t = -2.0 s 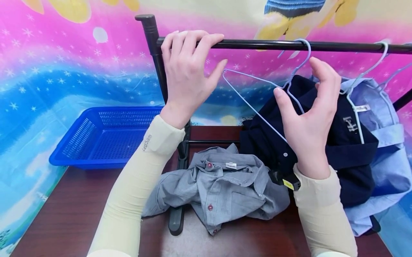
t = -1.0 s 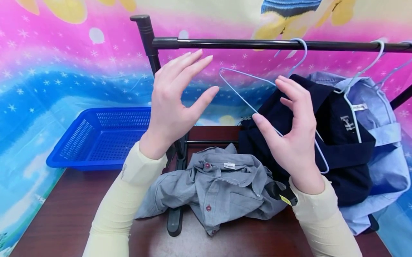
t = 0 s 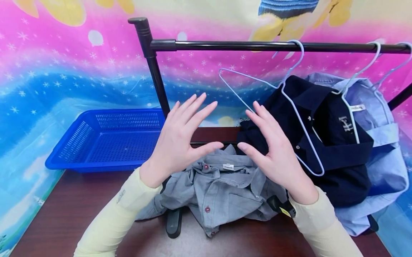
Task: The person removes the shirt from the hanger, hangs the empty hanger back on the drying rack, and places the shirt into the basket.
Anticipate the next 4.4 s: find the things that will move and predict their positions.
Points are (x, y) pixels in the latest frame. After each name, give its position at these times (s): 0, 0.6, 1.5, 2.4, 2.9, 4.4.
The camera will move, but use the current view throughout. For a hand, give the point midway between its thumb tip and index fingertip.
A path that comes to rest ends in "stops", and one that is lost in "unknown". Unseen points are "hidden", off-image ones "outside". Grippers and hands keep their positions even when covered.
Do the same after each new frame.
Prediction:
gray button-up shirt: (221, 190) (221, 190) (221, 190) (213, 187) (215, 187) (212, 171)
left hand: (220, 123) (218, 147) (207, 188) (206, 187) (214, 193) (198, 172)
right hand: (246, 128) (236, 149) unknown

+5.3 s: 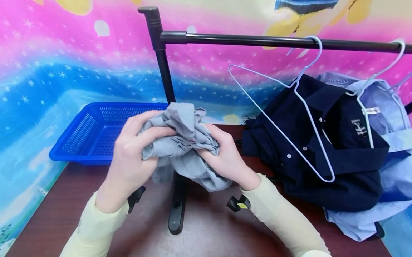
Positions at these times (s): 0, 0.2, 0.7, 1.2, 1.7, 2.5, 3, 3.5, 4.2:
gray button-up shirt: (183, 144) (168, 133) (124, 101) (121, 93) (130, 113) (120, 119) (126, 133) (127, 136) (111, 137)
left hand: (165, 136) (150, 121) (97, 85) (100, 73) (112, 95) (97, 105) (116, 128) (120, 135) (115, 112)
right hand: (195, 137) (183, 126) (143, 99) (135, 91) (140, 108) (136, 129) (136, 140) (137, 145) (137, 136)

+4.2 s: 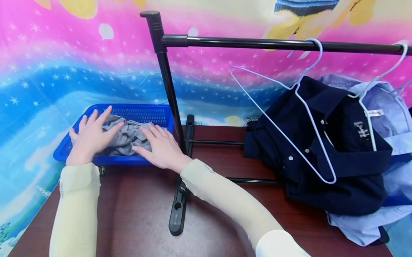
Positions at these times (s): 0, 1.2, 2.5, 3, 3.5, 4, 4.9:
left hand: (117, 114) (138, 102) (194, 112) (208, 101) (220, 72) (222, 59) (222, 51)
right hand: (138, 138) (166, 146) (207, 149) (240, 140) (281, 130) (345, 122) (378, 108)

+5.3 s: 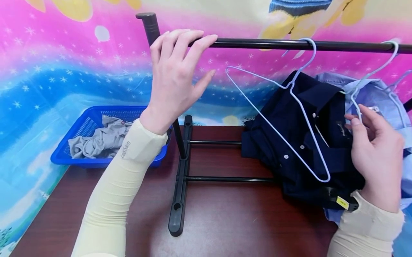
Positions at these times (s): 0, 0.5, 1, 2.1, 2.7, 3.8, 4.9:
navy button-up shirt: (309, 141) (305, 140) (305, 139) (309, 136) (289, 151) (278, 163) (271, 163)
pale mint wire hanger: (354, 101) (350, 100) (357, 99) (373, 106) (324, 119) (291, 135) (290, 142)
left hand: (218, 50) (217, 39) (217, 36) (220, 37) (219, 36) (233, 77) (243, 133)
right hand: (362, 111) (357, 112) (358, 111) (364, 120) (327, 133) (297, 144) (284, 158)

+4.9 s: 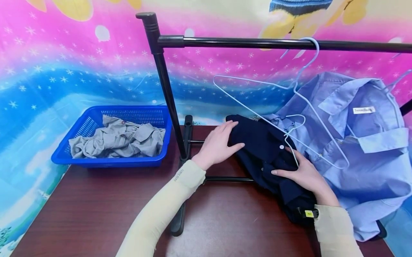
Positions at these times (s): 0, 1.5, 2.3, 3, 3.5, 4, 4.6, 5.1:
navy button-up shirt: (269, 163) (261, 166) (248, 170) (234, 179) (215, 193) (210, 194) (208, 196) (209, 192)
pale mint wire hanger: (288, 142) (280, 141) (270, 141) (253, 135) (230, 151) (221, 160) (207, 158) (201, 151)
left hand: (243, 132) (229, 127) (212, 122) (197, 134) (169, 164) (175, 159) (200, 165) (194, 158)
right hand: (283, 158) (277, 161) (275, 164) unknown

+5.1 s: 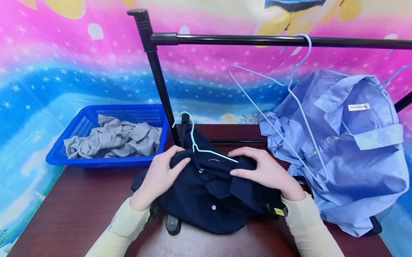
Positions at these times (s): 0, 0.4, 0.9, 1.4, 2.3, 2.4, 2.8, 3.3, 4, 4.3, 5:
navy button-up shirt: (206, 191) (208, 190) (208, 189) (207, 189) (204, 186) (204, 185) (204, 183) (205, 182) stops
pale mint wire hanger: (198, 150) (197, 148) (197, 147) (194, 147) (187, 142) (186, 142) (187, 142) (185, 140) (182, 139) (181, 139) (180, 135)
left hand: (191, 157) (189, 155) (193, 153) (193, 151) (183, 146) (182, 145) (183, 145) (182, 142) (179, 143) stops
right hand: (232, 163) (247, 159) (247, 158) (240, 160) (251, 160) (253, 160) (258, 155) (258, 148) (257, 149) (254, 149) (248, 155)

